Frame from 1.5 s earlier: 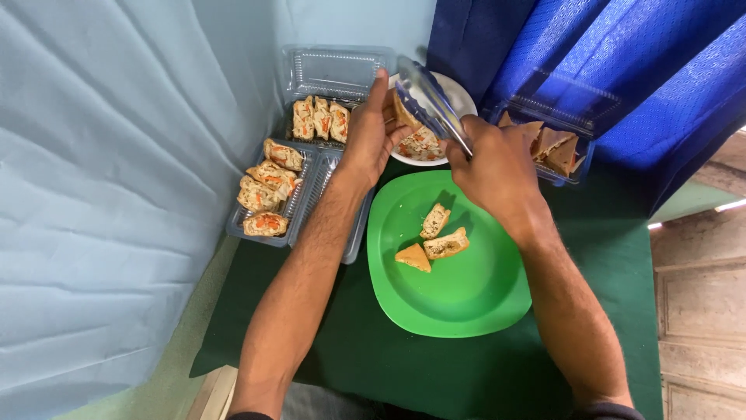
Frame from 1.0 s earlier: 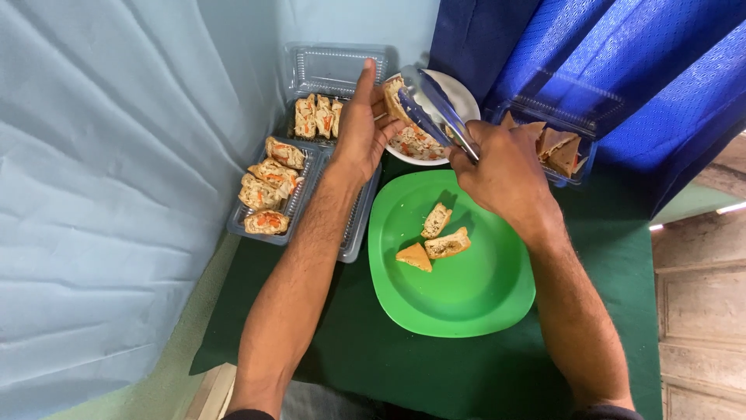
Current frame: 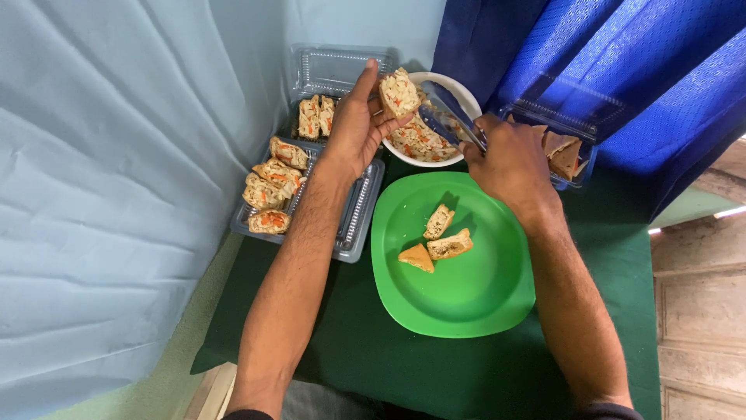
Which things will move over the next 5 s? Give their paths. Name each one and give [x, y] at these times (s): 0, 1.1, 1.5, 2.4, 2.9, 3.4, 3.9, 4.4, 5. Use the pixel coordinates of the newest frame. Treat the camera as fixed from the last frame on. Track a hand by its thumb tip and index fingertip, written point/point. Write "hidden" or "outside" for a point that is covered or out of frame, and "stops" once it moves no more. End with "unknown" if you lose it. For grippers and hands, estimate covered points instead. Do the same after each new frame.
plump stuffed fried tofu piece: [399, 94] [405, 115] [365, 152] [346, 170] [351, 172] [348, 169] [349, 166] stops
left hand: [374, 66]/[389, 71] [376, 82]/[399, 97] [338, 125]/[363, 127] [336, 180]/[338, 152] [336, 178]/[339, 160] [336, 175]/[336, 156] [337, 175]/[334, 152] [380, 154]/[377, 155] [434, 176]/[416, 179]
right hand: [470, 148]/[475, 136] [411, 151]/[426, 119] [387, 158]/[384, 155] [357, 163]/[361, 153] [361, 162]/[359, 157] [360, 157]/[351, 154] [360, 151]/[351, 148] [412, 150]/[406, 152] [420, 271]/[422, 228]

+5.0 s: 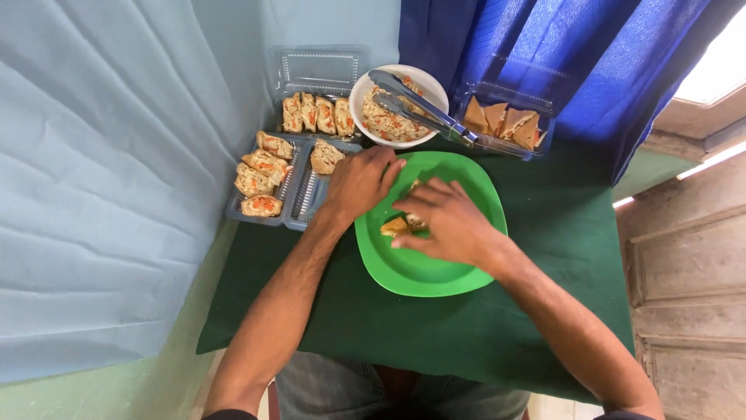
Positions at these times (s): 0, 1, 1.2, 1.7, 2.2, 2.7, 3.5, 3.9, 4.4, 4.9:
metal tongs with blue grips: [422, 107] [422, 107] [422, 107] [422, 107] [422, 107] [422, 107] [422, 107] [422, 107] [420, 106] [437, 101]
triangular fried tofu piece: [395, 226] [414, 186] [413, 185] [411, 182] [412, 177] [410, 170] [397, 163] [394, 159] [365, 127] [353, 105]
long slit fried tofu piece: [416, 220] hidden hidden hidden hidden hidden [440, 199] stops
left hand: [401, 163]/[388, 168] [404, 175]/[396, 178] [404, 177]/[394, 180] [401, 172]/[391, 176] [396, 159]/[406, 150] [412, 173]/[412, 143] [398, 166]/[396, 166] [393, 165]/[392, 162] [370, 147]/[353, 105] [369, 123]/[344, 89]
right hand: [393, 244]/[393, 207] [423, 187]/[422, 183] [425, 186]/[424, 182] [421, 183]/[420, 181] [416, 179]/[421, 173] [407, 166]/[418, 162] [416, 163]/[404, 149] [414, 161]/[405, 146] [431, 131]/[422, 96] [438, 125]/[447, 103]

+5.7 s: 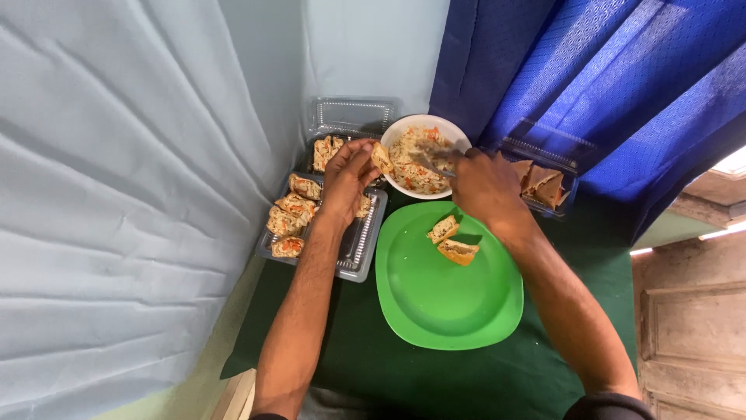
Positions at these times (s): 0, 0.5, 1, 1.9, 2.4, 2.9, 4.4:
right hand: [450, 185]/[454, 164] [463, 190]/[463, 159] [455, 179]/[455, 160] [451, 184]/[463, 160] [458, 188]/[468, 160] [457, 187]/[460, 166] [450, 181]/[461, 155]

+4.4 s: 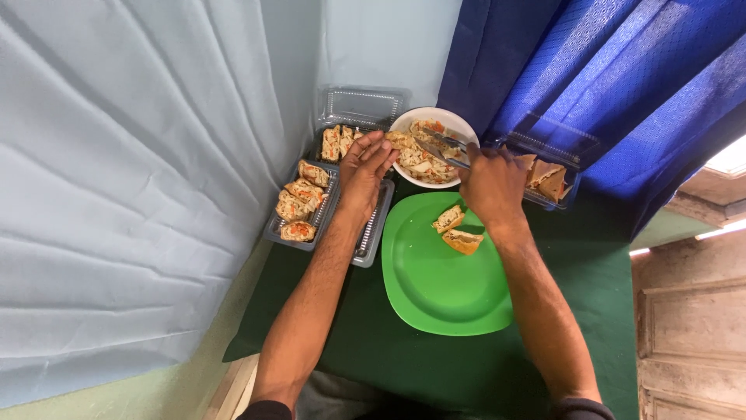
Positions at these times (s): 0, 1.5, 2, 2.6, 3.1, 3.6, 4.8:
metal tongs with blue grips: [452, 149] [441, 161] [445, 161] [440, 164] [457, 148] [446, 158] [467, 160]
triangular fried tofu piece: [396, 141] [398, 143] [396, 142] [396, 145] [395, 139] [394, 142] [377, 137]
left hand: [388, 142]/[380, 132] [392, 143]/[389, 131] [388, 141]/[387, 130] [391, 143]/[390, 133] [380, 137]/[379, 127] [397, 149]/[388, 132] [361, 137]/[367, 126]
right hand: [457, 173]/[469, 148] [459, 181]/[461, 155] [459, 181]/[465, 155] [453, 182]/[456, 160] [469, 175]/[482, 142] [457, 183]/[466, 148] [475, 186]/[488, 150]

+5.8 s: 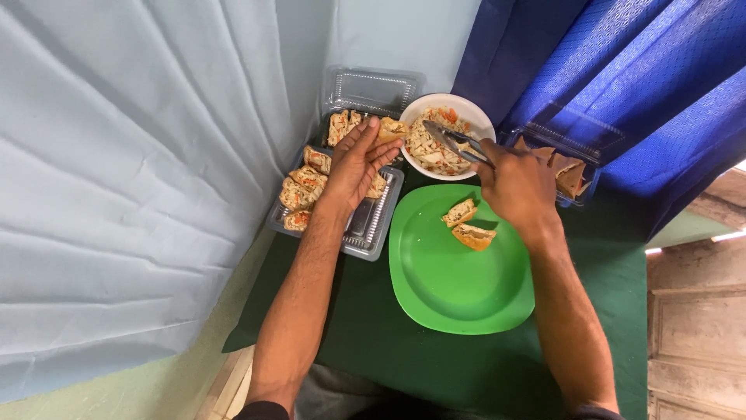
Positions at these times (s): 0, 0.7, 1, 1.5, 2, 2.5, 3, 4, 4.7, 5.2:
metal tongs with blue grips: [464, 146] [461, 155] [464, 150] [492, 140] [483, 136] [480, 136] [459, 149] [457, 156] [447, 159] [487, 134]
left hand: [375, 121]/[381, 128] [389, 130]/[397, 114] [385, 128]/[394, 113] [366, 118]/[370, 121] [380, 123]/[384, 127] [381, 123]/[386, 126] [381, 123]/[394, 123] [384, 125]/[399, 119] [393, 130]/[406, 121] [359, 113]/[368, 104]
right hand: [478, 168]/[480, 144] [486, 181]/[484, 152] [486, 180]/[488, 146] [501, 169]/[513, 144] [489, 163]/[504, 144] [488, 163]/[498, 144] [488, 170]/[487, 143] [478, 181]/[482, 154] [470, 183]/[473, 159] [501, 165]/[518, 136]

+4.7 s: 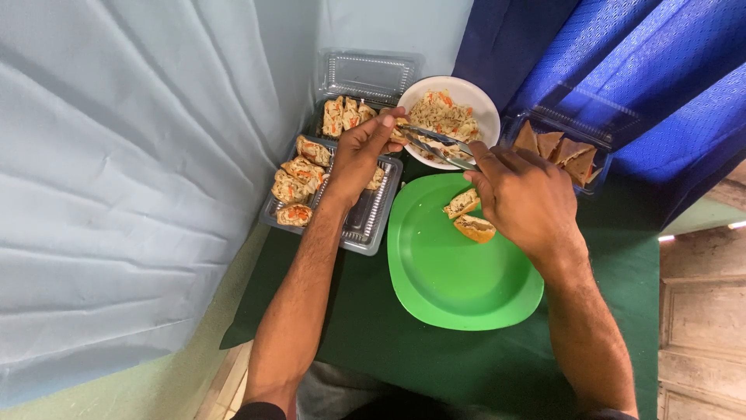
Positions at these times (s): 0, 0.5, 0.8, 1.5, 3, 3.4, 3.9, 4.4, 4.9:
metal tongs with blue grips: [445, 148] [488, 120] [479, 132] [457, 136] [458, 136] [461, 137] [461, 130] [454, 138] [452, 142]
triangular fried tofu piece: [396, 128] [374, 109] [373, 109] [378, 113] [383, 119] [385, 119] [386, 119] [390, 123] [393, 126]
left hand: [388, 118]/[401, 108] [350, 100]/[361, 90] [351, 101]/[358, 94] [355, 102]/[365, 96] [365, 109]/[371, 102] [369, 110]/[372, 107] [369, 110]/[372, 109] [376, 110]/[379, 112] [381, 112]/[383, 114]
right hand: [471, 174]/[474, 148] [503, 154]/[522, 121] [483, 156]/[499, 141] [472, 156]/[481, 141] [469, 161]/[475, 137] [474, 162]/[479, 134] [477, 155]/[483, 131] [475, 164]/[482, 132] [475, 169]/[481, 139]

